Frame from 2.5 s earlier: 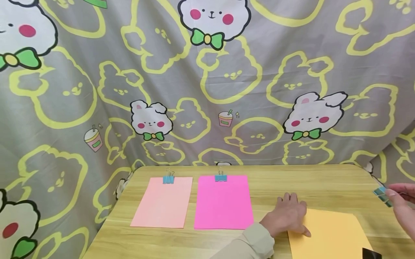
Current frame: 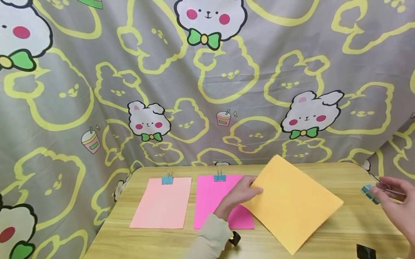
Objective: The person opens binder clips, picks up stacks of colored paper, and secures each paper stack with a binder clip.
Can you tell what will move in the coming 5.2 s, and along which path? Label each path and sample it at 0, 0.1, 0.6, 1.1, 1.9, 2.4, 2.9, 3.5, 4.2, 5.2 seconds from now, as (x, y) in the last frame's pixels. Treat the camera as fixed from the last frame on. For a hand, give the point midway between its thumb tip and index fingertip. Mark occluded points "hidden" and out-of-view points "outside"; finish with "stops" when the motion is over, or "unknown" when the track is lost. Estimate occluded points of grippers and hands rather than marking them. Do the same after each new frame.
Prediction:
orange paper stack: (290, 202) (284, 195) (247, 171) (237, 181) (232, 179) (232, 177) (231, 174) (231, 174) (234, 179) (239, 182)
blue binder clip: (371, 194) (366, 194) (355, 194) (350, 194) (347, 194) (340, 193) (335, 193) (320, 186) (300, 182) (286, 178)
left hand: (266, 190) (259, 186) (226, 172) (220, 181) (218, 181) (218, 182) (219, 180) (218, 180) (220, 181) (224, 183)
right hand: (384, 185) (375, 184) (362, 184) (356, 184) (353, 184) (352, 187) (345, 193) (330, 185) (309, 181) (296, 178)

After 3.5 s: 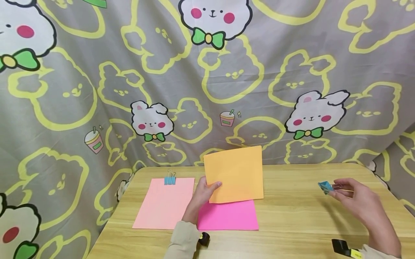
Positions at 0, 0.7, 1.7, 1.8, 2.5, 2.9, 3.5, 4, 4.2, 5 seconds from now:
orange paper stack: (235, 175) (238, 180) (243, 183) (244, 183) (244, 184) (246, 185) (248, 185) (249, 184) (249, 184) (258, 197)
blue binder clip: (326, 187) (305, 183) (290, 179) (289, 179) (282, 182) (280, 182) (276, 183) (276, 183) (277, 183) (283, 185)
left hand: (222, 180) (223, 181) (227, 184) (228, 184) (229, 185) (230, 185) (232, 185) (233, 186) (233, 186) (230, 188)
right hand: (336, 186) (314, 182) (301, 179) (299, 179) (292, 181) (291, 182) (286, 184) (287, 181) (287, 181) (292, 180)

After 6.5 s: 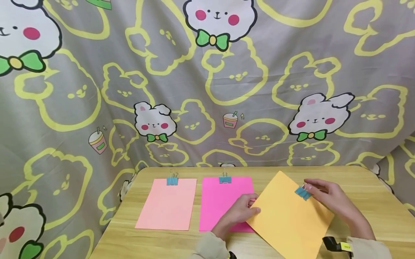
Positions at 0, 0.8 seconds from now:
orange paper stack: (290, 216) (301, 210)
blue binder clip: (303, 192) (294, 181)
left hand: (264, 209) (241, 202)
right hand: (308, 183) (292, 173)

